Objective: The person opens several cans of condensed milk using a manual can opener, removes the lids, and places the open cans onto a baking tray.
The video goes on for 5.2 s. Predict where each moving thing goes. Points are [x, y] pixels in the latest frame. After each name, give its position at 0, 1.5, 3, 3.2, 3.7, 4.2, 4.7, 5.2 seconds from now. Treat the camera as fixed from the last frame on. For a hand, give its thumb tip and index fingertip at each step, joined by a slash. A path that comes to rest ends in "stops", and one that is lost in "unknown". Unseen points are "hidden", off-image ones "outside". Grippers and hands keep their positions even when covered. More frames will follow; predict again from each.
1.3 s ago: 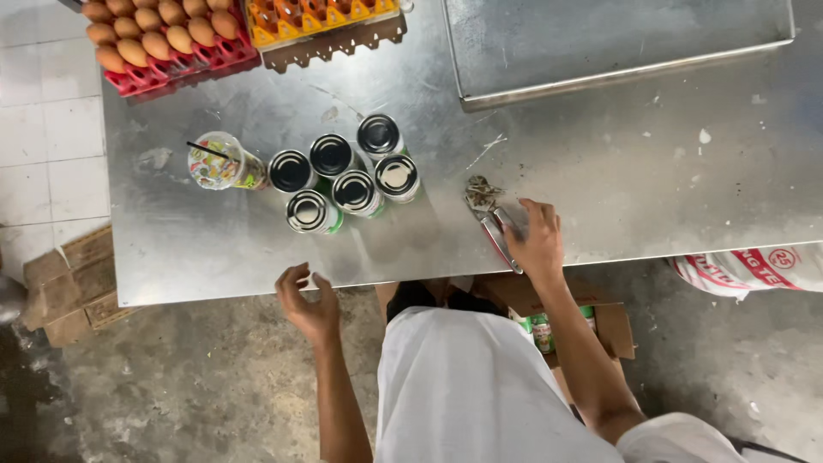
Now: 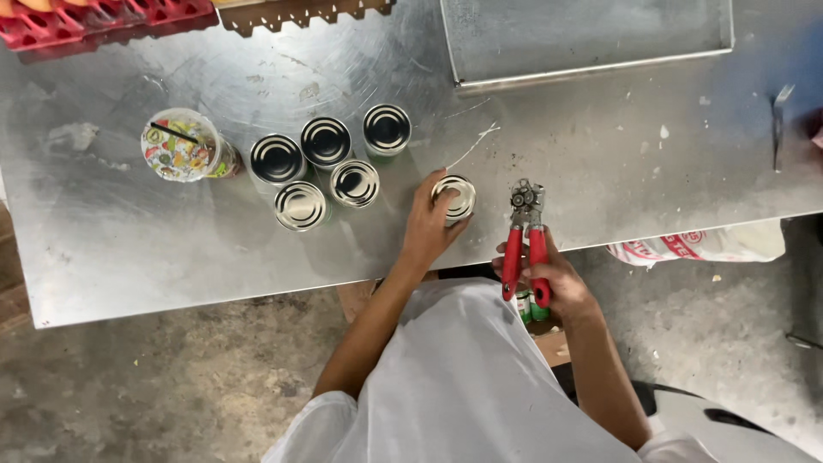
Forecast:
red-handled can opener: [526, 238] [504, 188] [522, 211] [512, 205] [518, 198] [517, 192] [538, 208] [493, 200]
green and white condensed milk can: [451, 201] [477, 218] [477, 230] [473, 225] [478, 216] [482, 213] [486, 218] [496, 227]
round metal can lid: [453, 198] [478, 218] [483, 230] [476, 225] [484, 216] [487, 213] [491, 219] [499, 227]
left hand: [473, 218]/[460, 199] [491, 253]/[475, 202] [495, 239]/[475, 212] [487, 230]/[472, 211] [490, 228]/[461, 202] [488, 208]/[470, 197] [496, 222]/[473, 197] [506, 221]/[482, 204]
right hand: [525, 285]/[534, 245] [548, 196]/[524, 193] [564, 230]/[553, 218] [559, 216]/[552, 209] [555, 227]/[550, 218] [572, 199]/[556, 190] [579, 245]/[569, 235] [534, 171]/[536, 167]

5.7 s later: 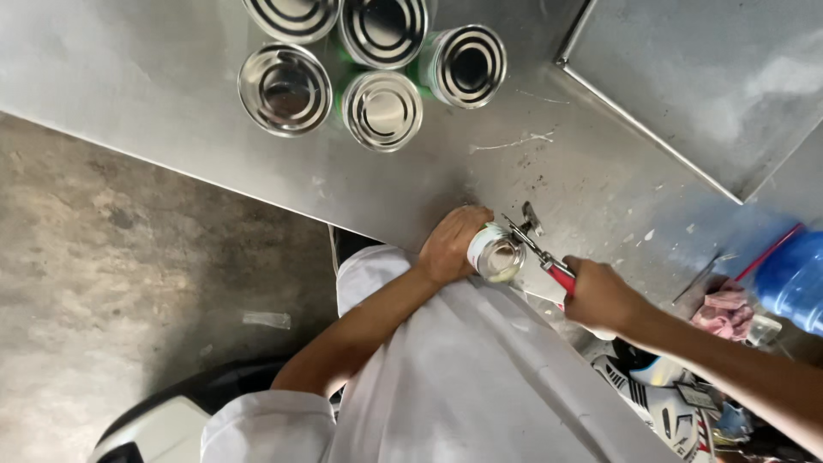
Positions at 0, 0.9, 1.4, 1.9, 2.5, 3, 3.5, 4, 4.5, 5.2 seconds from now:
red-handled can opener: [543, 256] [543, 259] [547, 256] [552, 252] [545, 232] [566, 250] [557, 225] [584, 190] [619, 232] [619, 232]
green and white condensed milk can: [494, 253] [500, 263] [503, 253] [511, 255] [512, 249] [521, 247] [524, 244] [539, 240] stops
round metal can lid: [500, 258] [506, 267] [510, 260] [517, 261] [518, 253] [527, 251] [529, 247] [535, 238] [538, 232] [538, 231]
left hand: [500, 257]/[497, 225] [500, 271]/[501, 233] [512, 265]/[508, 228] [505, 263]/[503, 218] [519, 249]/[508, 214] [525, 265]/[523, 215] [514, 243]/[518, 210] [529, 261]/[533, 207] [510, 254]/[539, 211] [511, 257]/[539, 210]
right hand: [571, 317]/[563, 296] [568, 314]/[571, 289] [577, 309]/[572, 291] [586, 305]/[587, 283] [605, 266]/[596, 248] [588, 303]/[583, 286] [610, 244]/[598, 235] [564, 235]/[590, 221] [548, 280]/[590, 261] [530, 271]/[557, 240]

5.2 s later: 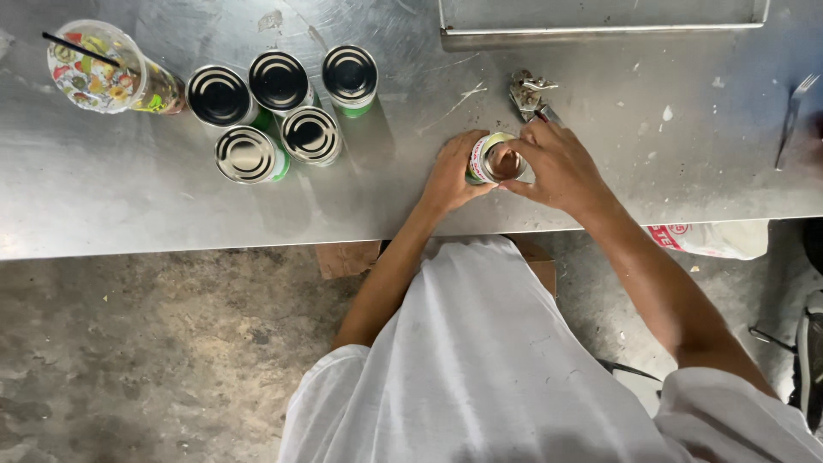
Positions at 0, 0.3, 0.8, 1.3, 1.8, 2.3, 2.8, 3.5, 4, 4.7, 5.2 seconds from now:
green and white condensed milk can: [494, 159] [493, 159] [492, 157] [491, 158] [495, 156] [496, 153] [497, 152] [497, 152] [497, 152] [501, 153] outside
round metal can lid: [504, 159] [503, 160] [504, 159] [505, 161] [510, 156] [529, 192] [543, 187] [535, 151] [520, 170] [567, 192] [648, 138]
left hand: [498, 195]/[491, 142] [499, 197]/[491, 142] [497, 190]/[500, 139] [492, 190]/[500, 141] [494, 190]/[499, 138] [490, 189]/[491, 135] [431, 183]/[418, 153] [436, 189]/[431, 162] [456, 196]/[449, 156] [499, 184]/[489, 135] [510, 32]/outside
right hand: [506, 192]/[507, 153] [509, 195]/[512, 153] [516, 197]/[502, 158] [521, 188]/[520, 168] [523, 172]/[537, 177] [543, 215]/[553, 224] [553, 210]/[557, 224] [544, 182]/[541, 196] [524, 199]/[529, 212] [575, 218]/[580, 231] [660, 170]/[669, 180]

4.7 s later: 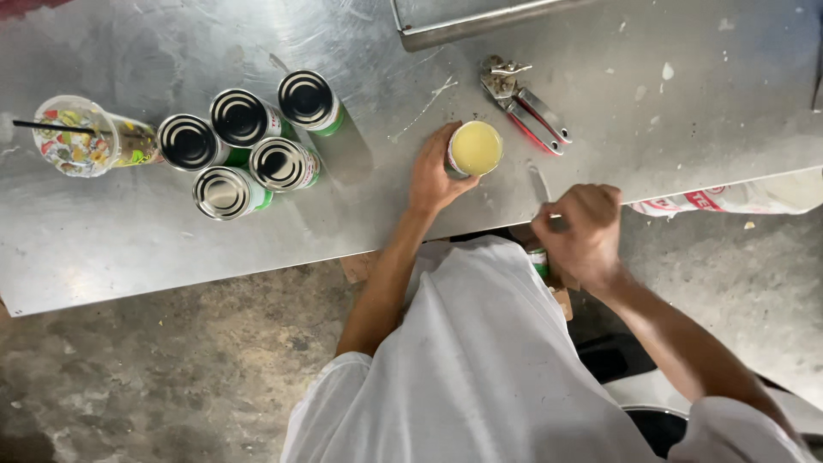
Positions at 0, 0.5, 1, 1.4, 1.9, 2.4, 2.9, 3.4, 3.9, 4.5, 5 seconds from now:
green and white condensed milk can: [472, 150] outside outside outside outside stops
round metal can lid: [538, 185] [623, 112] [640, 101] [650, 97] [612, 144] [599, 270] [640, 291] outside hidden hidden hidden
left hand: [479, 180]/[459, 133] [458, 25]/outside [451, 3]/outside [451, 12]/outside [428, 113]/[397, 70] [439, 165]/[437, 135] [443, 152]/[439, 124] [568, 102]/[541, 69] [589, 104]/[569, 78] [515, 212]/[520, 183] [524, 289]/[537, 276]
right hand: [551, 211]/[556, 224] [642, 145]/[652, 155] [660, 132]/[672, 137] [668, 126]/[678, 132] [620, 170]/[623, 182] [594, 293]/[592, 305] [632, 306]/[626, 315] [809, 219]/[813, 223] [709, 228]/[698, 233] [527, 354]/[522, 355] [471, 407]/[463, 407]

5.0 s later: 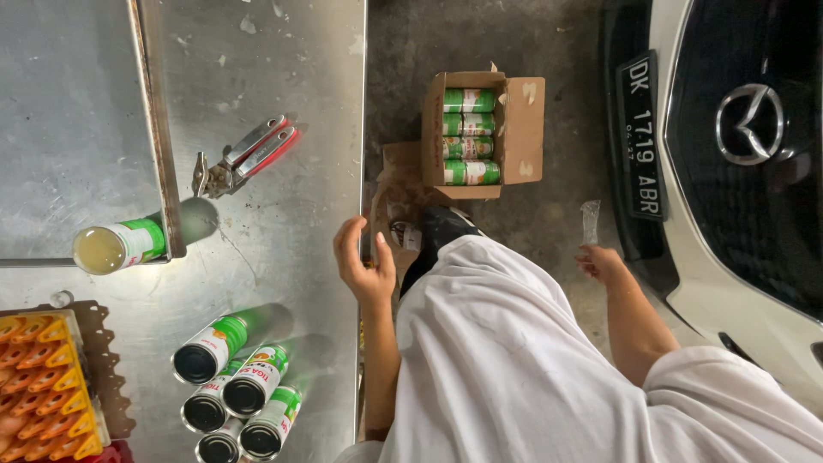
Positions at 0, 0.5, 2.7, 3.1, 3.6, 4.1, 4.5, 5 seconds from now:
cardboard box of cans: [478, 135] [478, 135] [467, 149] [462, 150] [465, 150] [474, 162] [449, 215] [433, 220]
left hand: [377, 241]/[363, 227] [442, 263]/[434, 261] [469, 167]/[444, 184] [428, 170]/[402, 179] [454, 187]/[437, 199] [483, 219]/[488, 226] [481, 234]/[466, 248] [443, 268]/[441, 275]
right hand: [576, 251]/[577, 256] [610, 164]/[608, 165] [501, 104]/[505, 99] [503, 95]/[505, 97] [504, 98]/[511, 92] [476, 106]/[482, 103] [401, 180]/[408, 177] [437, 174]/[447, 169]

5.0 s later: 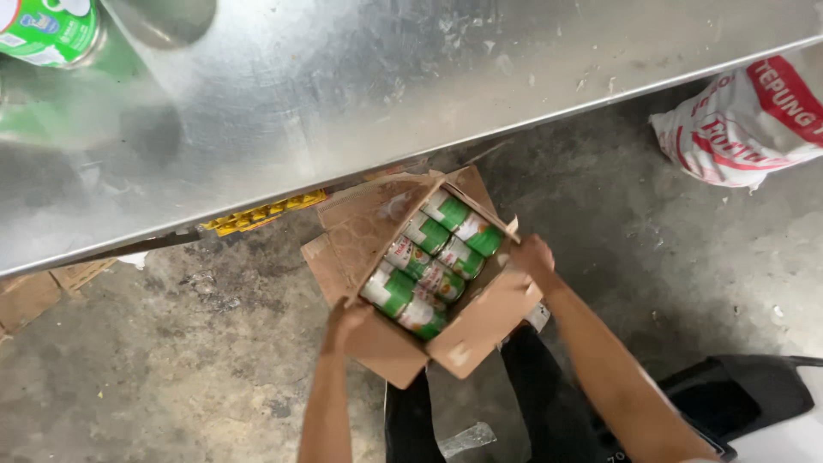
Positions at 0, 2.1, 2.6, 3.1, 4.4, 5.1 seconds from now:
right hand: [508, 254]/[518, 264] outside outside outside unknown

